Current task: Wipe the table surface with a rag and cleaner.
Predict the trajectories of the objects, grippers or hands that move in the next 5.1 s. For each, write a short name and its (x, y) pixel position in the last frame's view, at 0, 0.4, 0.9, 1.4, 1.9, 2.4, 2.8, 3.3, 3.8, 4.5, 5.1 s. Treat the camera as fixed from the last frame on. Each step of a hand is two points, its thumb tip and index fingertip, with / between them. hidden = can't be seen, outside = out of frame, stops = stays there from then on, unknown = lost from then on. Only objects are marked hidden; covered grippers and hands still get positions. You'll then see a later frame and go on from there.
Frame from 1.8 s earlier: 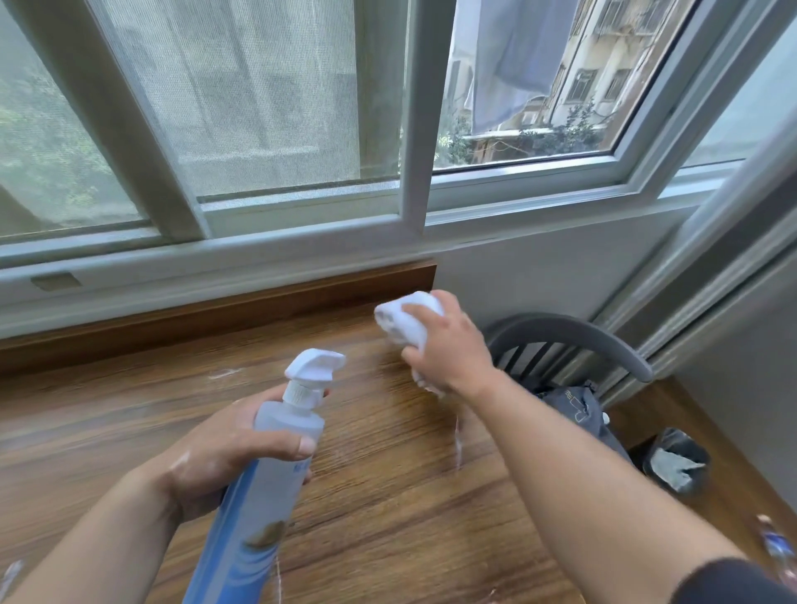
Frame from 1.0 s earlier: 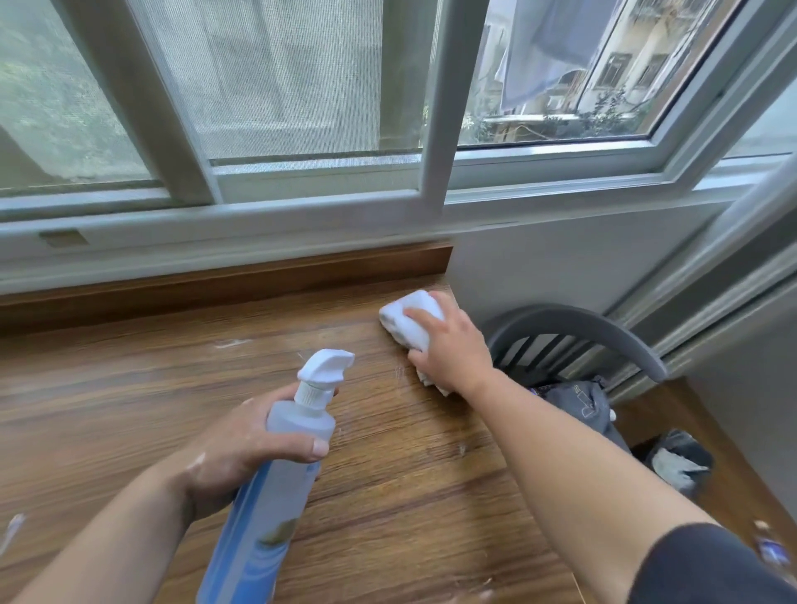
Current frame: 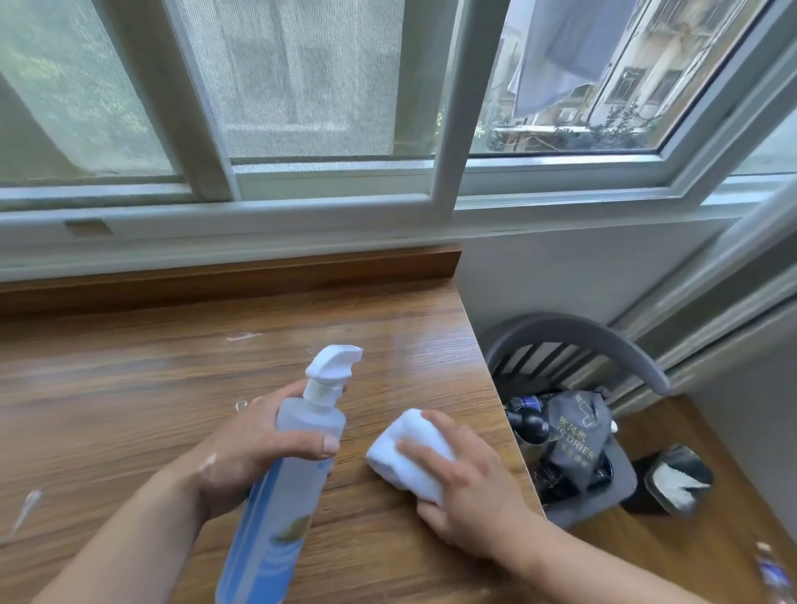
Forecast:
blue and white spray bottle: (285, 487) (273, 497) (295, 541) outside outside outside outside outside outside outside outside
folded white rag: (412, 457) (406, 324) (447, 358) (450, 375) (496, 501) (383, 576) (455, 439) (427, 556) (357, 587) (336, 567) (486, 512)
left hand: (340, 450)/(349, 405) (328, 454)/(332, 413) (359, 505)/(371, 449) outside/(401, 564) outside outside outside outside outside outside outside
right hand: (424, 511)/(401, 447) (399, 347)/(399, 312) (446, 382)/(439, 337) (450, 410)/(443, 363) (496, 551)/(491, 484) outside/(383, 551) (438, 459)/(458, 410) outside/(424, 539) outside/(346, 575) outside/(331, 537) (465, 533)/(486, 477)

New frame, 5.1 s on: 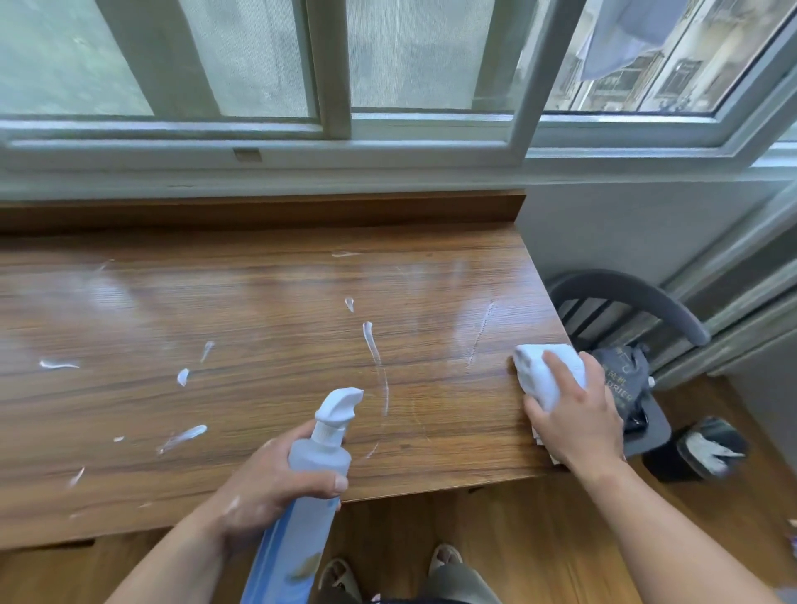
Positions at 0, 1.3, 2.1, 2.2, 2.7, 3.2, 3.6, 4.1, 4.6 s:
blue and white spray bottle: (300, 518) (224, 528) (269, 476) (271, 470) (258, 430) (284, 405) (295, 402) (315, 389) (293, 391)
folded white rag: (550, 381) (336, 443) (400, 396) (395, 401) (370, 299) (381, 360) (402, 369) (478, 287) (376, 392)
left hand: (350, 486)/(352, 449) (270, 497)/(299, 439) (319, 450)/(325, 424) (322, 437)/(331, 410) (295, 403)/(307, 377) (319, 374)/(330, 347) (332, 372)/(340, 344) (348, 367)/(357, 340) (329, 364)/(337, 340)
right hand: (533, 396)/(550, 357) (340, 488)/(333, 429) (391, 433)/(399, 383) (388, 442)/(394, 391) (361, 315)/(369, 279) (378, 397)/(377, 349) (401, 419)/(397, 363) (470, 296)/(478, 267) (383, 443)/(372, 383)

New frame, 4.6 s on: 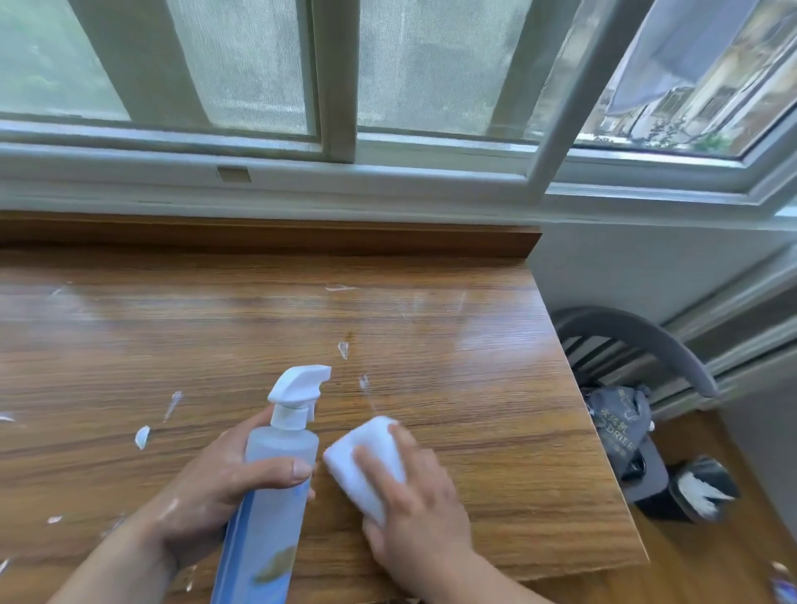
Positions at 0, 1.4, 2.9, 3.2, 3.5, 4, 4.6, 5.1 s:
blue and white spray bottle: (267, 517) (275, 519) (234, 443) (278, 413) (285, 387) (251, 407) (274, 388) (259, 365)
folded white rag: (367, 466) (454, 376) (382, 396) (375, 417) (379, 398) (395, 342) (396, 289) (423, 384)
left hand: (315, 492)/(327, 428) (323, 485)/(325, 432) (279, 416)/(299, 382) (333, 375)/(330, 367) (334, 358)/(346, 340) (291, 380)/(303, 346) (318, 360)/(324, 332) (306, 332)/(301, 323)
right hand: (373, 532)/(364, 455) (440, 406)/(449, 359) (366, 444)/(374, 385) (352, 480)/(359, 410) (369, 444)/(373, 387) (391, 378)/(389, 334) (389, 307)/(394, 273) (419, 430)/(413, 372)

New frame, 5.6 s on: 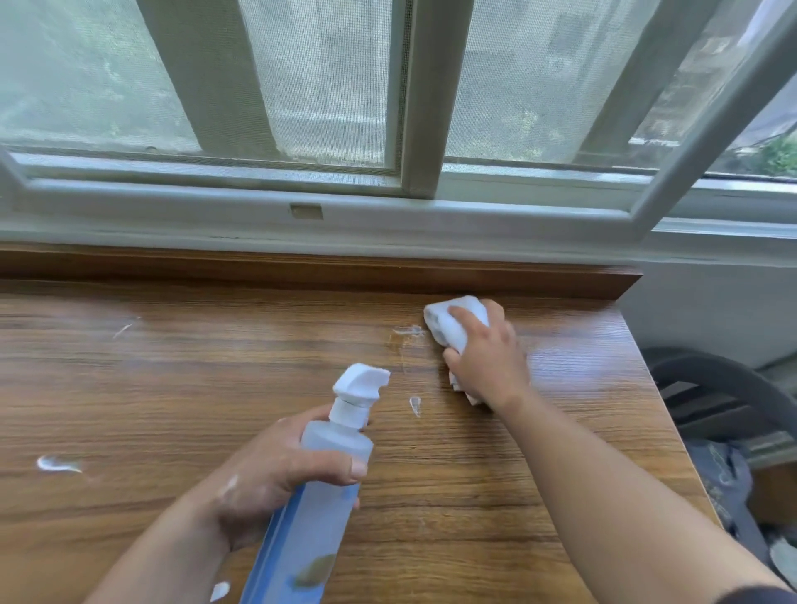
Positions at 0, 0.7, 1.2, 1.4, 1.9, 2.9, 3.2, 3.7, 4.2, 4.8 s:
blue and white spray bottle: (309, 514) (250, 526) (268, 498) (268, 493) (246, 498) (247, 553) (252, 583) (243, 563) (236, 532) (194, 519)
folded white rag: (457, 331) (417, 369) (429, 495) (431, 369) (365, 348) (539, 419) (491, 452) (561, 437) (421, 431) (308, 353)
left hand: (367, 480)/(367, 447) (301, 507)/(319, 449) (316, 470)/(335, 413) (311, 467)/(333, 405) (279, 474)/(308, 404) (291, 534)/(319, 444) (312, 558)/(343, 459) (312, 527)/(333, 453) (291, 503)/(314, 420) (238, 504)/(275, 415)
right hand: (451, 348)/(455, 308) (407, 395)/(414, 348) (441, 563)/(420, 483) (426, 395)/(430, 349) (363, 377)/(364, 330) (526, 442)/(540, 392) (466, 487)/(491, 432) (538, 457)/(566, 408) (414, 466)/(425, 401) (289, 389)/(303, 343)

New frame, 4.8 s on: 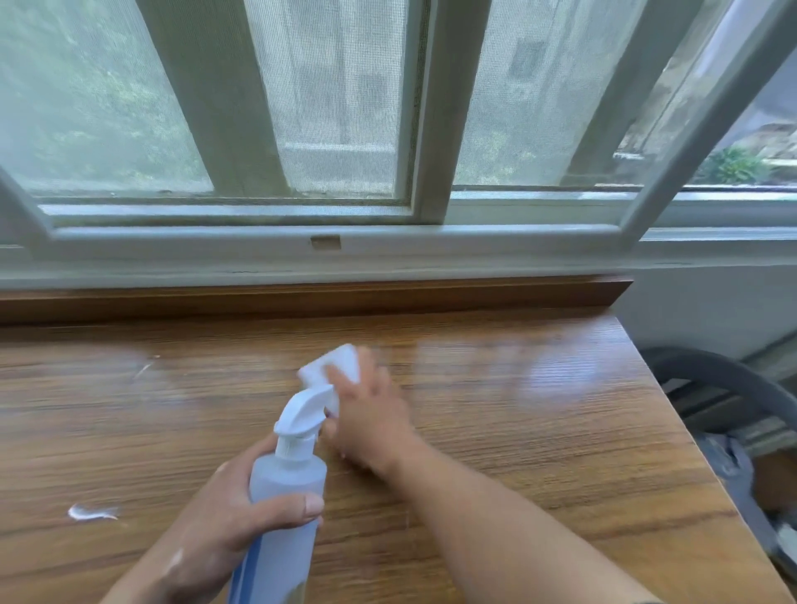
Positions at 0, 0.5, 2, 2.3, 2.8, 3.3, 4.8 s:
blue and white spray bottle: (275, 542) (234, 594) outside outside outside outside outside
folded white rag: (335, 377) (534, 402) (744, 557) (679, 576) (519, 596) outside (317, 577)
left hand: (323, 521)/(328, 437) (286, 558)/(308, 466) outside outside outside outside outside
right hand: (321, 414)/(329, 368) (514, 420)/(534, 378) (723, 582)/(742, 526) (652, 602)/(675, 544) outside/(520, 559) outside/(373, 577) outside/(315, 554)

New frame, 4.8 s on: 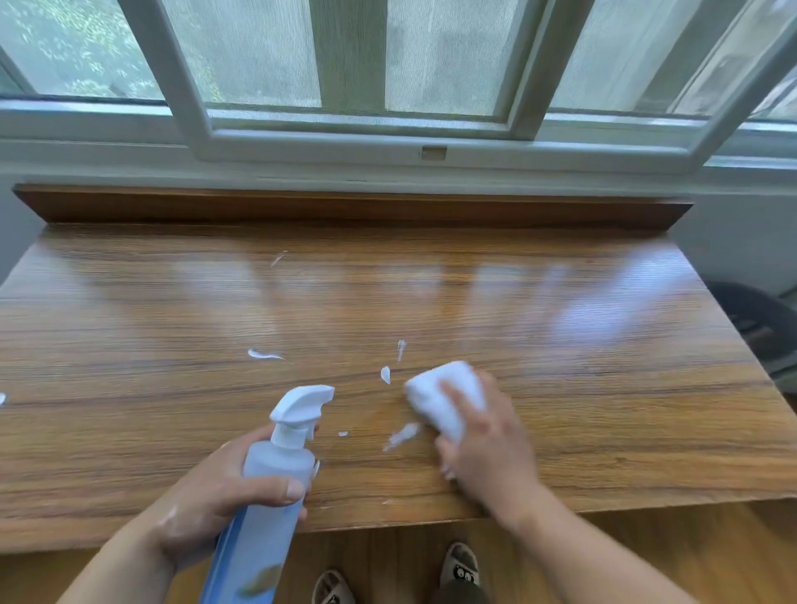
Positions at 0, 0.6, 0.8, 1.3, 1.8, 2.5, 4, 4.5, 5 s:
blue and white spray bottle: (257, 528) (248, 537) (256, 537) (251, 548) (267, 516) (283, 485) (222, 528) (222, 536) outside
folded white rag: (446, 400) (347, 477) (469, 393) (360, 454) (547, 351) (531, 338) (482, 316) (482, 359) (488, 369)
left hand: (304, 507)/(323, 446) (297, 512)/(318, 454) (306, 512)/(326, 448) (302, 526)/(323, 460) (323, 487)/(339, 436) (332, 456)/(340, 413) (265, 504)/(286, 441) (273, 503)/(287, 437) (228, 589)/(250, 537)
right hand: (440, 443)/(442, 386) (352, 551)/(338, 468) (462, 429)/(467, 376) (359, 523)/(361, 447) (528, 362)/(551, 333) (512, 349)/(536, 320) (465, 329)/(483, 298) (473, 381)/(485, 336) (473, 386)/(492, 348)

